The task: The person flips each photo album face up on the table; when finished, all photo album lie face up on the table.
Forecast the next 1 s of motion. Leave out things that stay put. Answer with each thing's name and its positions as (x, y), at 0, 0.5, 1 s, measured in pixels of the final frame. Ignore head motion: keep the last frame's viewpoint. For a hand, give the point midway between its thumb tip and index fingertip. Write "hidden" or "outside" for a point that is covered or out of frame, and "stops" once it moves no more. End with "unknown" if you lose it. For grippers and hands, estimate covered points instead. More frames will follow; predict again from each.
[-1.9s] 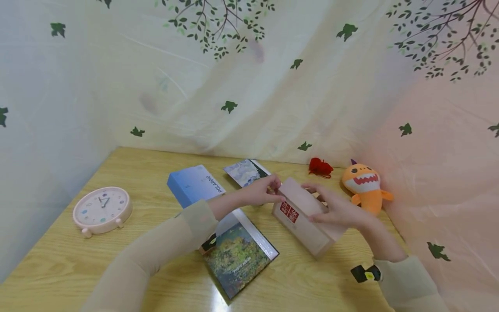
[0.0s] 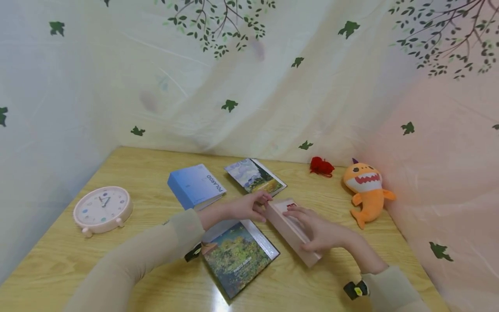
left hand: (271, 210) (272, 216) (267, 222)
right hand: (293, 228) (292, 231) (292, 243)

